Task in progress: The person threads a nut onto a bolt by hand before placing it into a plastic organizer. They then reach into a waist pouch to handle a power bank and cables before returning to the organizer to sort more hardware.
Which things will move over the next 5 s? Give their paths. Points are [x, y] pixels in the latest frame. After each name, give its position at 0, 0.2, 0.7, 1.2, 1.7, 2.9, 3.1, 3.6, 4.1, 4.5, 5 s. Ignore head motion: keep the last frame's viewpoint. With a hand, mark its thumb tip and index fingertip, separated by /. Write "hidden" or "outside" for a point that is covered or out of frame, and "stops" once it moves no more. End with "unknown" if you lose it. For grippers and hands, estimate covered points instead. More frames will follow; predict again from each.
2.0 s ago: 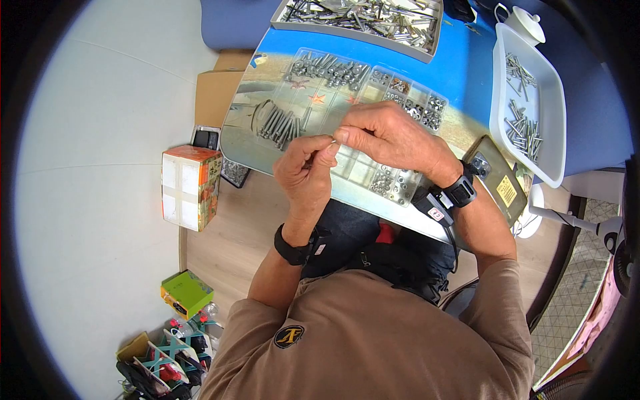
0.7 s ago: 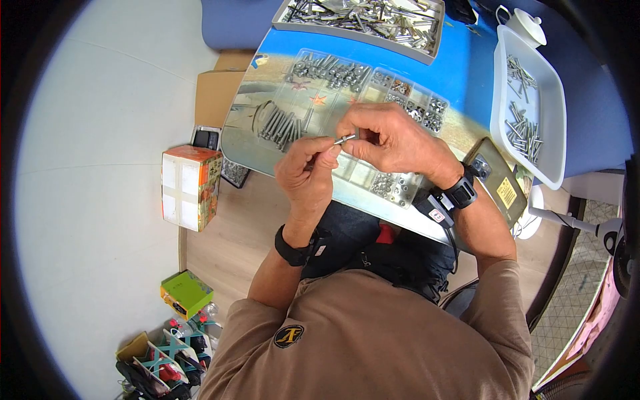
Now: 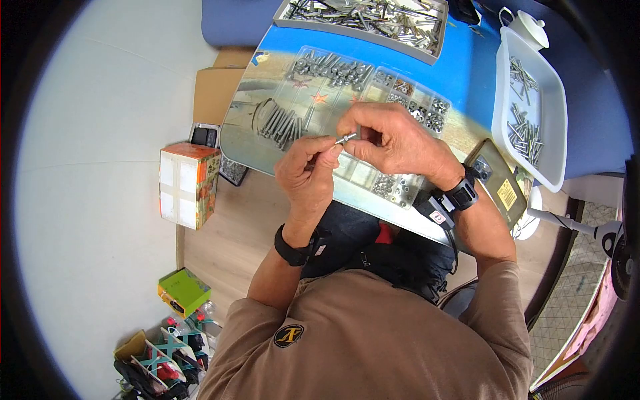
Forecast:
long silver bolt: [345, 139] [338, 143] [336, 136] [336, 134] [324, 141] [315, 153] stops
small silver nut: [345, 139] [343, 138] [337, 135] [332, 136] [322, 142] [314, 149] [312, 150] [315, 150] [319, 150] hidden hidden
left hand: [340, 146]/[330, 143] [339, 147]/[330, 142] [332, 143]/[326, 135] [324, 144]/[320, 138] [313, 150]/[314, 147] [311, 159]/[311, 159] [311, 159]/[311, 158] [312, 159]/[309, 160] [312, 159]/[309, 160] [316, 157]/[313, 156] [317, 157]/[314, 157]
right hand: [343, 140]/[350, 138] [346, 147]/[347, 137] [345, 141]/[343, 131] [339, 143]/[328, 129] [322, 151]/[324, 136] [314, 157]/[318, 140] [313, 160]/[317, 142] [330, 151]/[333, 143] [311, 150]/[326, 141] [318, 148]/[332, 140] [318, 148]/[337, 142]

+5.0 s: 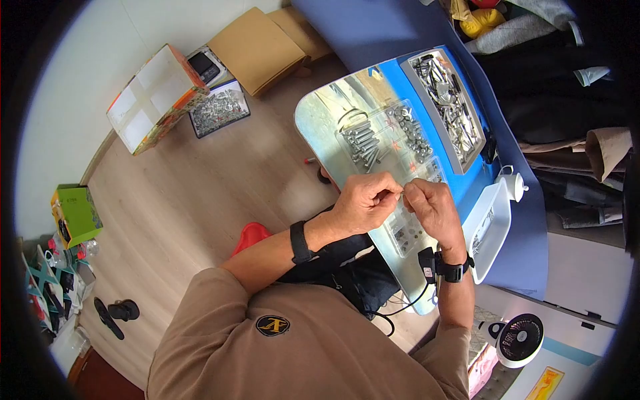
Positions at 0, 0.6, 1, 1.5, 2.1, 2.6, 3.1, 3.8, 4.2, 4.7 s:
right hand: [404, 190]/[408, 192] [399, 193]/[401, 203] [403, 190]/[407, 191] [403, 190]/[405, 190] [397, 198]/[397, 200] [398, 190]/[401, 198] stops

